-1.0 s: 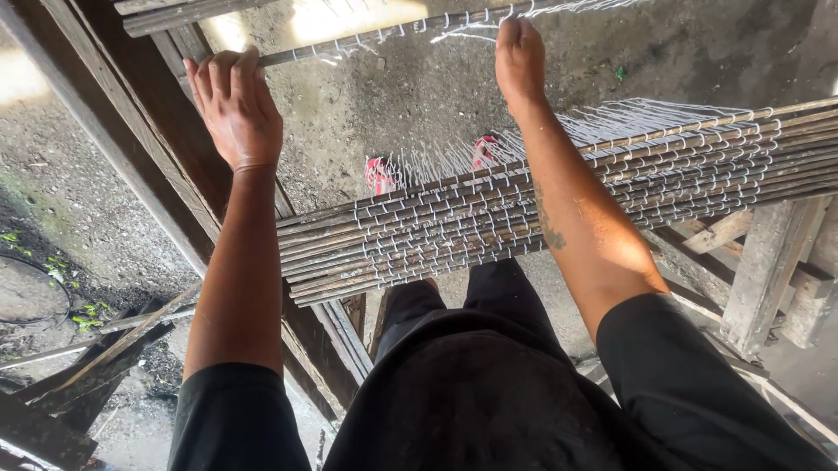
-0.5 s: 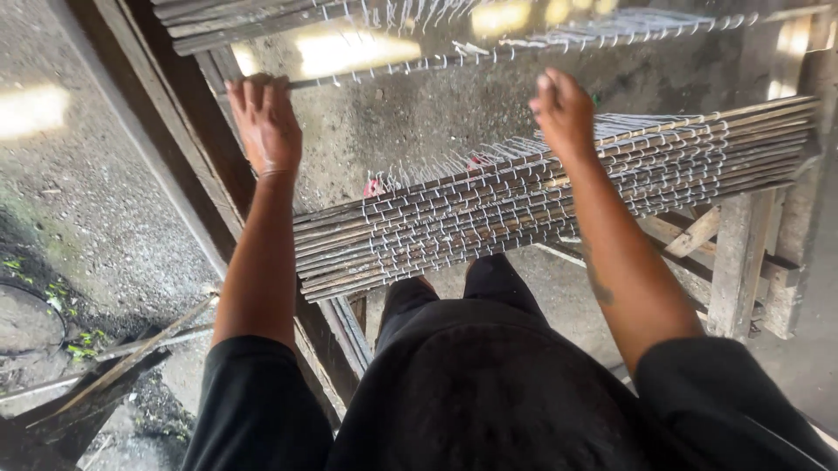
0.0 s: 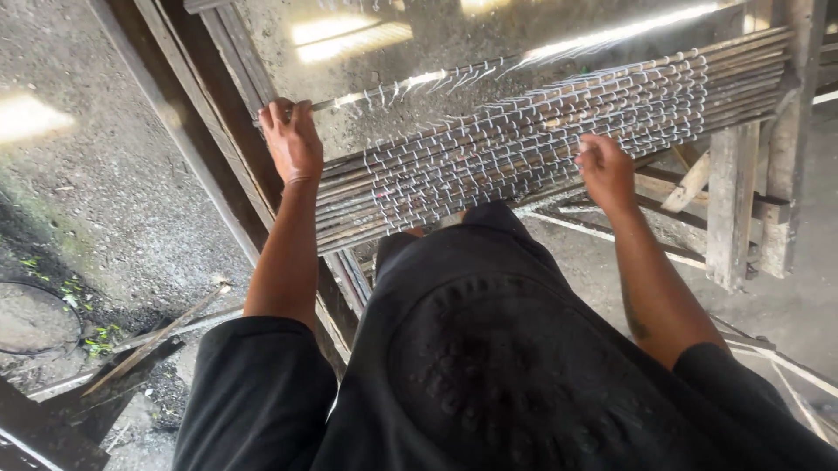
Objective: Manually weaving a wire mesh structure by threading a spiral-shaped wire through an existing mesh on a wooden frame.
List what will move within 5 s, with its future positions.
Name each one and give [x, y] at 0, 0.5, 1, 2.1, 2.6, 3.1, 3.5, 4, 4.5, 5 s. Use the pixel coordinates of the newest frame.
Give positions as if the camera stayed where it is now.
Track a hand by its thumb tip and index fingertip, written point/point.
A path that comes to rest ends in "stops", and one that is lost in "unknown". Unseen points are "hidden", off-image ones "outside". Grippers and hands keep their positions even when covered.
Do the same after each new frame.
long thin rod with white wire loops: [504, 63] [519, 68] [521, 69] [525, 71] [523, 71] [524, 71] [516, 73] stops
left hand: [308, 113]/[309, 110] [314, 151]/[315, 122] [325, 169]/[316, 121] [328, 181]/[325, 122] stops
right hand: [585, 147]/[584, 138] [552, 79]/[550, 50] [548, 78]/[539, 53] [573, 70]/[570, 42] [566, 75]/[557, 50] [573, 73]/[566, 45] [590, 69]/[586, 41] [604, 65]/[599, 39] [614, 67]/[611, 36] [640, 57]/[640, 26]

